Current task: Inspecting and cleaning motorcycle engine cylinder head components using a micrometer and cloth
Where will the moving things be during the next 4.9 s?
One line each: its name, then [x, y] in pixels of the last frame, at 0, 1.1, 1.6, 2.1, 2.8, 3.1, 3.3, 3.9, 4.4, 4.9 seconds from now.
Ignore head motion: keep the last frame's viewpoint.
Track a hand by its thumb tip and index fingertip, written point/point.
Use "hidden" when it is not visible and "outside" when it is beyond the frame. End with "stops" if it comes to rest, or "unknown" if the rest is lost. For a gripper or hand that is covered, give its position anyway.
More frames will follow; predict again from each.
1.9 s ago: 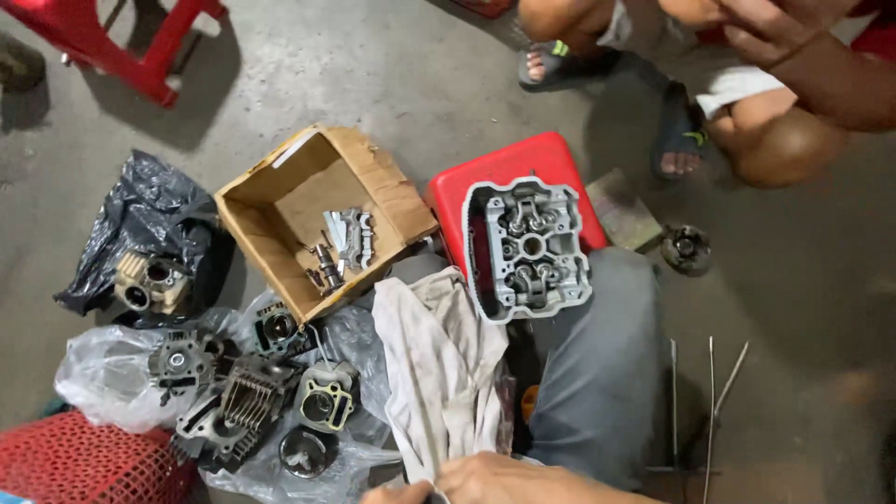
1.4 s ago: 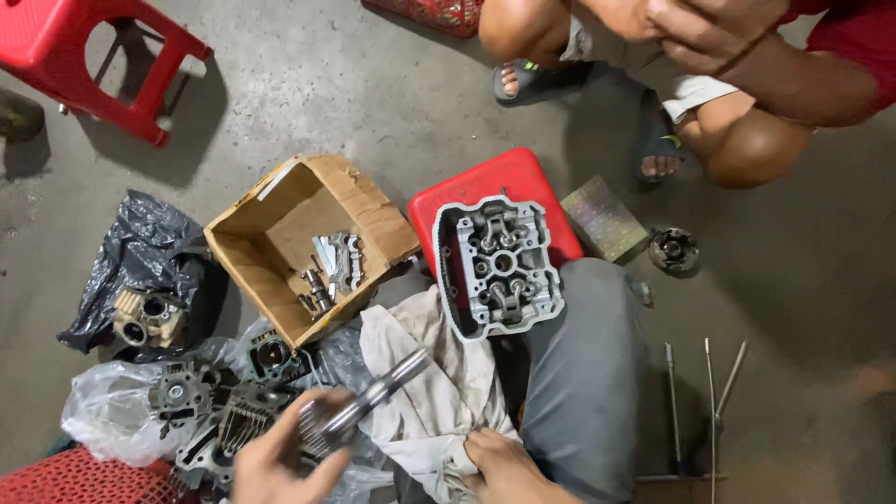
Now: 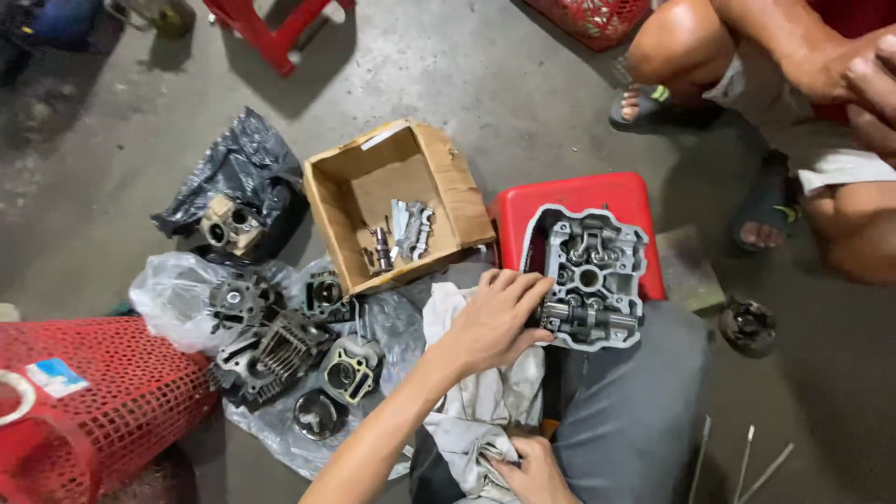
off-white cleaning cloth: [483, 406] hidden hidden hidden [464, 351] [470, 359] [468, 360] [490, 377] [511, 386] [506, 386]
steel camshaft with sprocket: [381, 249] [372, 259] [352, 258] [429, 484] [423, 453] [417, 445] [433, 458] [458, 320] [633, 220] [633, 233]
left hand: [547, 338]/[549, 279] [375, 274]/[378, 273] [332, 291]/[339, 280] [398, 490]/[389, 489] [389, 432]/[411, 450] [401, 447]/[397, 410] [438, 464]/[436, 429] [435, 342]/[434, 310] [611, 243]/[600, 198] [606, 273]/[601, 207]

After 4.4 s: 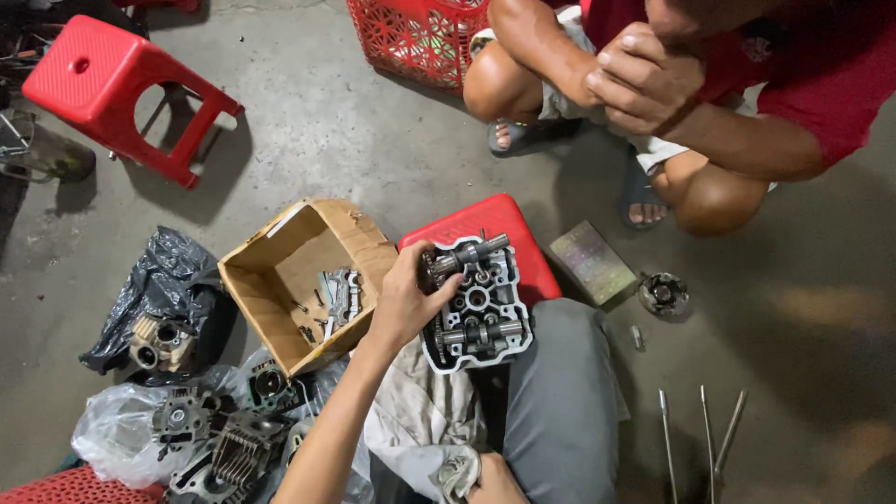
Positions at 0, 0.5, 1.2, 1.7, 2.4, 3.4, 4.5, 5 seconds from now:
off-white cleaning cloth: [427, 427] [425, 427] [426, 426] [431, 413] [416, 482] stops
steel camshaft with sprocket: [479, 333] [479, 333] [479, 333] [479, 333] [479, 333] [490, 331] [497, 332] [499, 331]
steel camshaft with sprocket: [465, 256] [470, 266] [462, 267] [451, 269] stops
left hand: [453, 279]/[432, 245] [460, 305]/[439, 250] [434, 299]/[425, 256] [404, 438]/[385, 396] [360, 503]/[346, 483] [476, 348]/[471, 326] stops
right hand: [459, 482]/[449, 463] [462, 486]/[451, 469] [463, 480]/[455, 467] [485, 470]/[471, 452] [448, 493]/[442, 473] [495, 351]/[490, 315] [497, 352]/[494, 317] [501, 349]/[499, 311]

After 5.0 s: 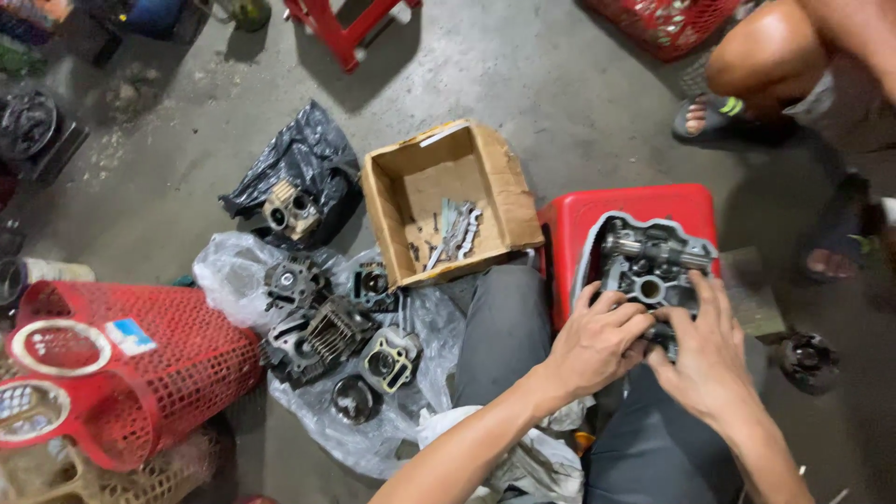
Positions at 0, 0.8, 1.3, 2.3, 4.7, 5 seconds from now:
steel camshaft with sprocket: [657, 333] [637, 328] stops
folding metal feeler gauge: [444, 231] [444, 231] [444, 231] [444, 231] [564, 407] [606, 409]
left hand: [641, 344]/[650, 321] [643, 249]/[641, 244] [641, 247]/[642, 248] [640, 252]/[642, 246] [547, 441]/[559, 444] [604, 474]/[608, 469]
right hand: [654, 352]/[665, 313] [669, 273]/[675, 245] [666, 270]/[675, 247] [664, 267]/[674, 243] [594, 454]/[531, 396] [682, 462]/[586, 379]

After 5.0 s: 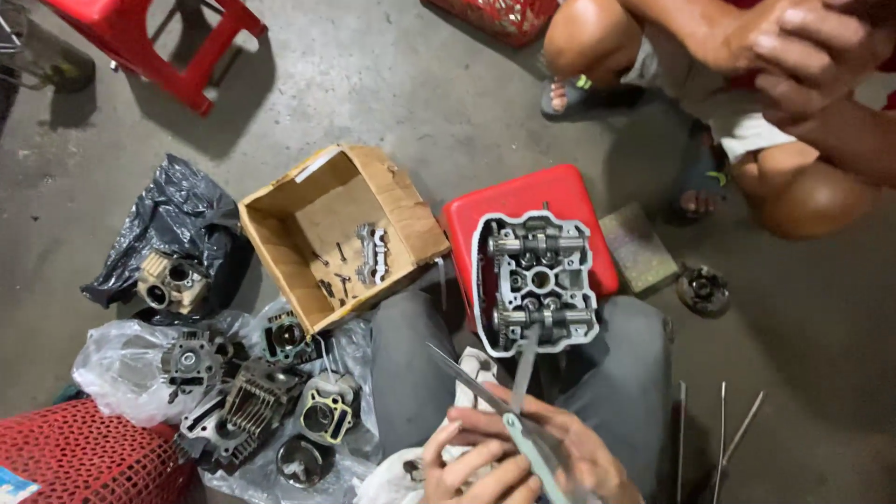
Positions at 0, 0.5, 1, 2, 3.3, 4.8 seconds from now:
folding metal feeler gauge: [512, 420] [533, 398] [587, 489] [441, 456] [671, 454] [647, 368]
left hand: [531, 473]/[533, 469] [459, 459]/[450, 464] outside/[547, 493] outside/[405, 484] [385, 425]/[374, 391] [489, 267]/[488, 234]
right hand: [570, 469]/[487, 398] [570, 445]/[524, 373] outside/[563, 495] [428, 477]/[425, 475] [683, 449]/[683, 458] [621, 369]/[607, 342]

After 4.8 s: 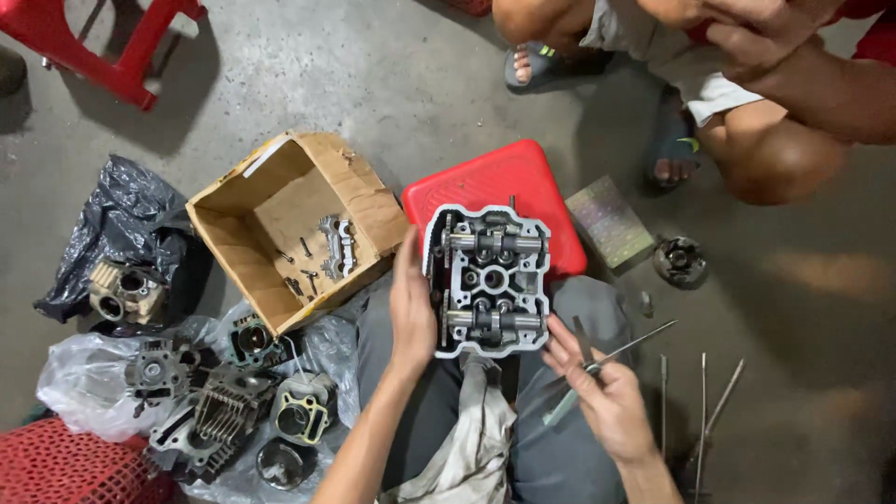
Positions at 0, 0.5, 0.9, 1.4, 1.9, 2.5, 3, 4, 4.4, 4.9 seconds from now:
folding metal feeler gauge: [591, 368] [601, 297] [542, 270] [534, 284] [536, 271] [528, 271] [522, 285] [522, 290] [527, 277] [520, 281]
large silver twin-cam cylinder head: [490, 280] [494, 285] [494, 283] [494, 285] [495, 286] [493, 287] [492, 285] [494, 284] [491, 292] [494, 298]
left hand: [420, 277]/[422, 239] [502, 334]/[507, 311] [501, 326]/[503, 313] [500, 327]/[504, 316] [502, 327]/[505, 316] [505, 323]/[505, 313] [506, 321]/[507, 311] [505, 321]/[505, 313] [513, 329]/[516, 315] [517, 326]/[517, 321]
right hand: [568, 369]/[554, 340] [567, 307]/[572, 297] [527, 279]/[542, 272] [531, 292]/[525, 272] [530, 280]/[531, 273] [526, 285]/[514, 268] [525, 295]/[515, 279] [522, 296]/[519, 289] [523, 283]/[528, 268] [520, 291]/[519, 269]

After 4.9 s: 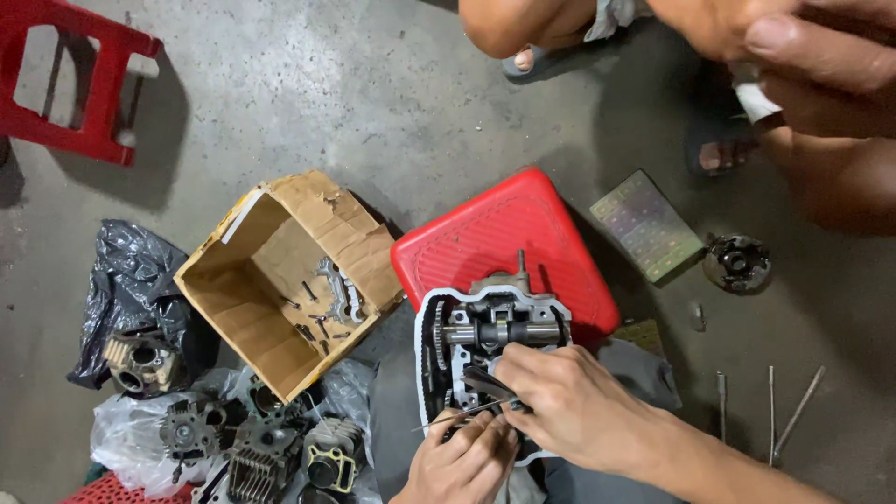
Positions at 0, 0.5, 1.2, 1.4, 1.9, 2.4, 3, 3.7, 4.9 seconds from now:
folding metal feeler gauge: [510, 399] [509, 388] [490, 404] [482, 409] [514, 406] [504, 393] [494, 402] [489, 403] [590, 503]
large silver twin-cam cylinder head: [493, 372] [494, 374] [485, 375] [481, 378] [479, 382] [460, 396] [464, 391] [473, 390] [495, 377]
left hand: [515, 434]/[512, 434] [513, 440]/[509, 438] [505, 443]/[503, 441] [500, 444]/[497, 448] [484, 457]/[483, 454] [467, 478]/[467, 468] [472, 474]/[471, 465] [482, 457]/[481, 457] [388, 308]/[449, 296]
right hand: [511, 410]/[506, 386] [511, 395]/[503, 383] [499, 410]/[480, 387] [493, 412]/[478, 397] [514, 419]/[489, 402] [493, 407]/[482, 397] [490, 414]/[476, 401] [490, 414]/[485, 407] [591, 483]/[570, 477]

